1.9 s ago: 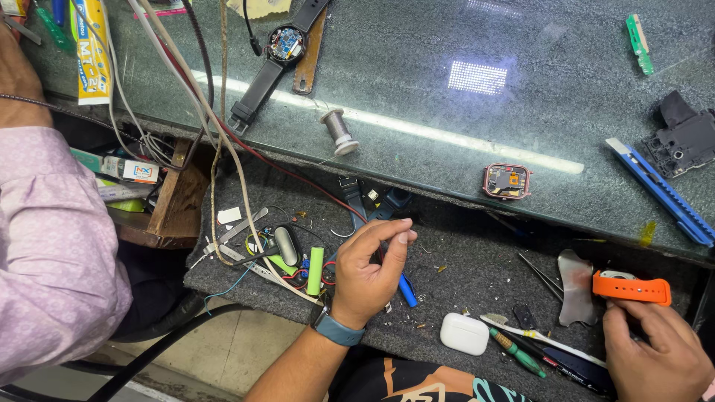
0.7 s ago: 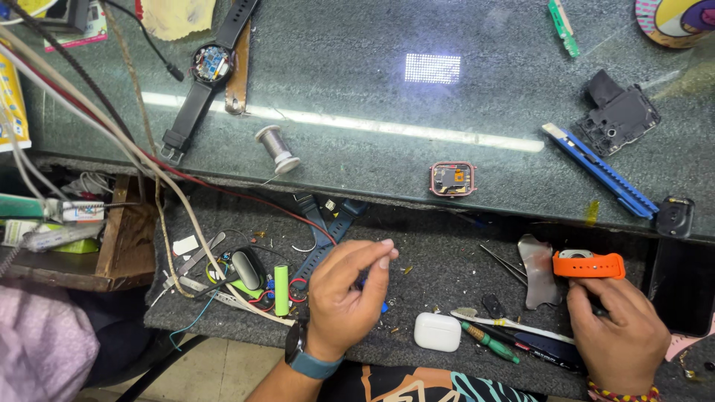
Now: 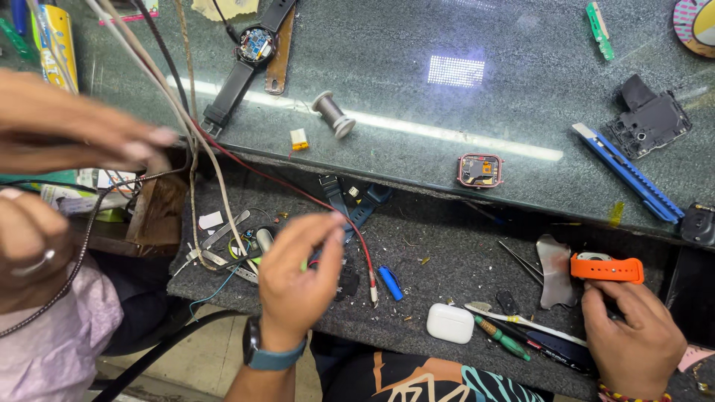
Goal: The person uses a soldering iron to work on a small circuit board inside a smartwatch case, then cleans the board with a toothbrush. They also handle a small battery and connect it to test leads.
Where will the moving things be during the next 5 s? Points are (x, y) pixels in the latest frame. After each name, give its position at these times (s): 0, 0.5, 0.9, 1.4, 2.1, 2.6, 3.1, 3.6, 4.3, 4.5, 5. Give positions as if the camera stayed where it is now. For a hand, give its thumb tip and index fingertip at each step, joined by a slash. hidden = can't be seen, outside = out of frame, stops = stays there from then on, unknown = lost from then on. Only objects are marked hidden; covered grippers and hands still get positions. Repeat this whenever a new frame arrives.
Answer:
small silver battery with yellow tape: (299, 140) (296, 147) (316, 208) outside (447, 271) (485, 291) (477, 291) (495, 269) (498, 168) (497, 167) (492, 167)
left hand: (336, 232)/(334, 217) (298, 153)/(289, 135) (325, 212)/(311, 199) outside (439, 266)/(460, 248) (486, 296)/(504, 285) (491, 304)/(497, 285) (494, 273)/(499, 258) (497, 175)/(507, 154) (493, 180)/(503, 157) (483, 175)/(494, 151)
right hand: (597, 290)/(600, 285) (607, 295)/(611, 288) (619, 298)/(620, 291) (592, 308)/(595, 307) (513, 321)/(534, 314) (496, 318)/(516, 304) (502, 309)/(495, 299) (520, 276)/(506, 274) (486, 273)/(482, 257) (484, 274)/(481, 258) (496, 265)/(495, 254)

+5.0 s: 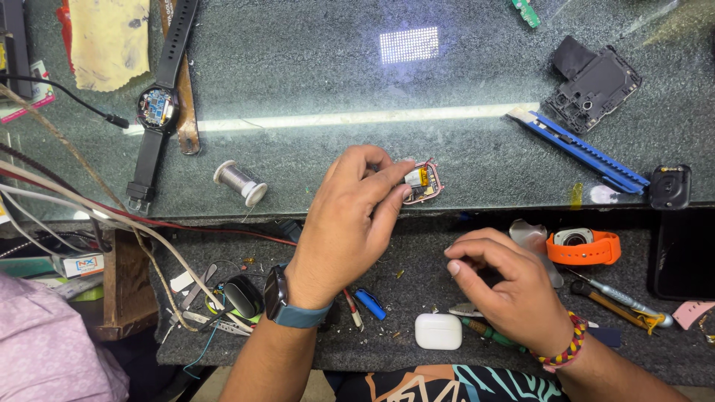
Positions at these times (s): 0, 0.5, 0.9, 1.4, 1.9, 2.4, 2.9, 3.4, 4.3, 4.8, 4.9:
small silver battery with yellow tape: (417, 176) (417, 177) (408, 168) (306, 200) (199, 233) (86, 269) (94, 215) (103, 160) stops
black soldering iron: hidden hidden hidden hidden hidden hidden hidden hidden outside (16, 373) (0, 381)
left hand: (404, 193)/(410, 165) (405, 196)/(405, 174) (392, 190)/(388, 172) outside outside (43, 307)/(18, 292) outside outside outside outside/(5, 355) outside
right hand: (454, 269)/(452, 256) (459, 242)/(471, 220) (435, 212)/(452, 176) (434, 207)/(451, 177) (436, 204)/(450, 178) (441, 201)/(450, 180) (446, 197)/(453, 172) (444, 198)/(448, 176) (439, 197)/(444, 195) (433, 244)/(434, 238) (422, 291)/(422, 289)

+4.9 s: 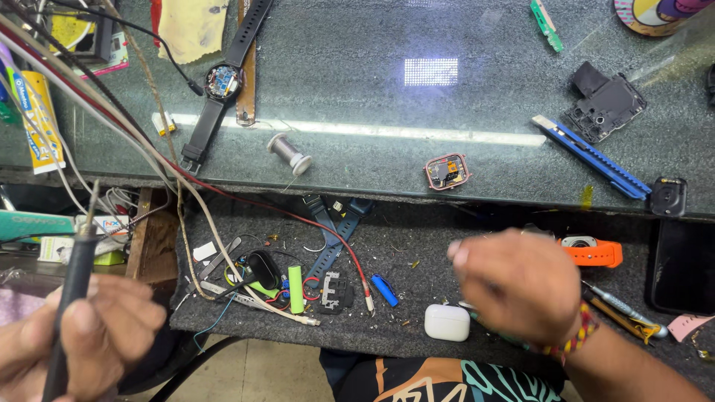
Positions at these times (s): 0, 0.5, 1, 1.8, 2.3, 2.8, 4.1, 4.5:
pink smartwatch case with circuit board: (446, 172) (446, 172) (446, 172) (446, 172) (446, 172) (446, 172) (461, 175) (461, 177)
small silver battery with yellow tape: hidden hidden (399, 264) (434, 176) (446, 168) (449, 170) (460, 177) (460, 178)
black soldering iron: (75, 290) (553, 326) (544, 173) (593, 170) (598, 171) (566, 224) (543, 242) (543, 258)
left hand: (55, 256)/(67, 271) (449, 388)/(423, 365) (405, 289)/(417, 251) (429, 192)/(431, 161) (442, 185)/(444, 155) (447, 187)/(446, 158) (463, 193)/(455, 170) (464, 194)/(456, 168)
right hand: (459, 263)/(462, 257) (446, 352)/(450, 318) (480, 211)/(520, 197) (528, 206)/(558, 190) (591, 201)/(589, 191) (568, 244)/(582, 213) (537, 254)/(558, 237) (535, 270)/(552, 257)

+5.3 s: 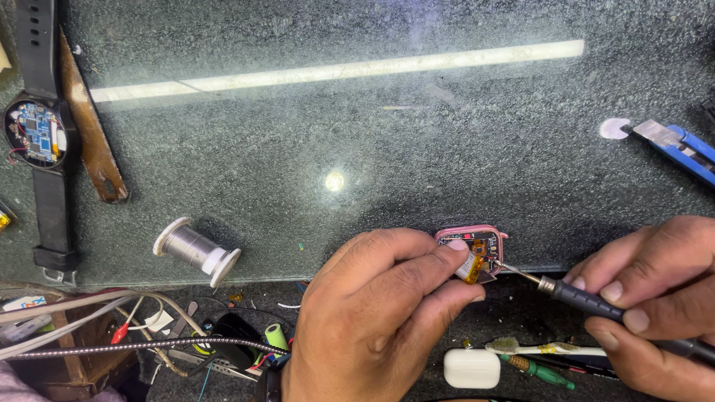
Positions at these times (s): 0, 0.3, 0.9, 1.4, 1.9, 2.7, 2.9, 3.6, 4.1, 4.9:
black soldering iron: (608, 310) (609, 311) (613, 310) (637, 327) (608, 327) (605, 324) (606, 324) (606, 324) (605, 321) (611, 323)
right hand: (605, 326)/(634, 326) (613, 314)/(613, 305) (602, 318)/(628, 318) (606, 330)/(656, 329) (563, 326)/(621, 334) (561, 322)/(620, 332) (559, 319)/(617, 332) (561, 319)/(623, 330) (561, 320)/(618, 328) (568, 318)/(621, 329)

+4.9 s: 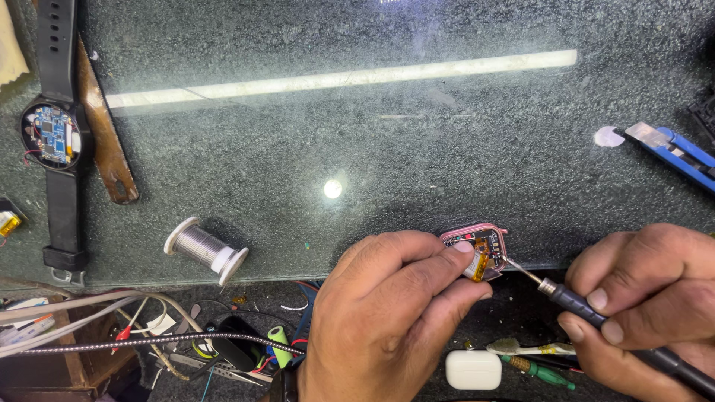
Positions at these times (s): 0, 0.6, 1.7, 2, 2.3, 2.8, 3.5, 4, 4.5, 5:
black soldering iron: (601, 322) (599, 320) (607, 322) (608, 320) (608, 320) (595, 299) (549, 299) (578, 305) (572, 305) (608, 308)
left hand: (485, 298)/(464, 257) (486, 298)/(465, 257) (486, 295)/(466, 256) (483, 290)/(469, 247) (477, 291)/(472, 243) (480, 298)/(474, 248) (478, 304)/(471, 255) (481, 299)/(472, 247) stops
right hand: (561, 319)/(611, 327) (559, 318)/(609, 326) (565, 323)/(614, 326) (566, 309)/(614, 320) (566, 314)/(614, 324) (540, 298)/(571, 305) (511, 293)/(538, 276) (535, 299)/(575, 285) (530, 299)/(565, 291) (547, 314)/(572, 309)

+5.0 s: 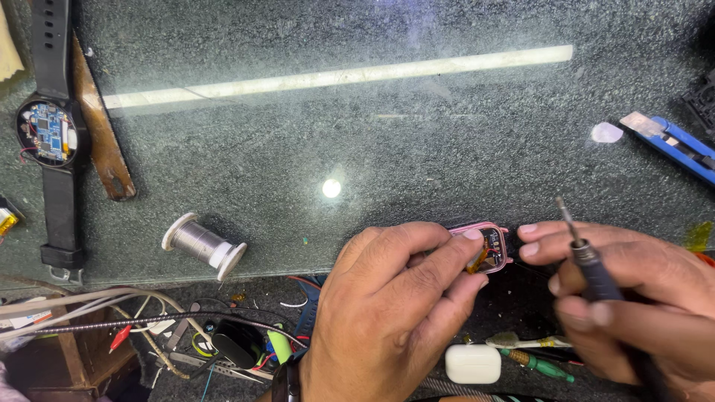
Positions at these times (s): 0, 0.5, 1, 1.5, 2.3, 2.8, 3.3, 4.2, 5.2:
pink smartwatch case with circuit board: (478, 247) (477, 244) (478, 245) (481, 245) (480, 245) (481, 246) (483, 244) (481, 251) (484, 264)
black soldering iron: (607, 299) (574, 295) (573, 296) (629, 310) (604, 318) (601, 318) (602, 317) (634, 317) (672, 339)
left hand: (482, 288)/(474, 239) (481, 283)/(474, 239) (480, 281)/(471, 239) (480, 281)/(472, 238) (478, 279)/(473, 238) (480, 282)/(477, 238) (481, 280)/(478, 237) (484, 290)/(478, 239) (494, 300)/(497, 250)
right hand: (547, 306)/(571, 300) (503, 281)/(550, 281) (506, 293)/(559, 283) (566, 338)/(590, 320) (552, 302)/(598, 313) (547, 301)/(596, 310) (547, 296)/(595, 309) (583, 305)/(632, 307) (585, 295)/(632, 304)

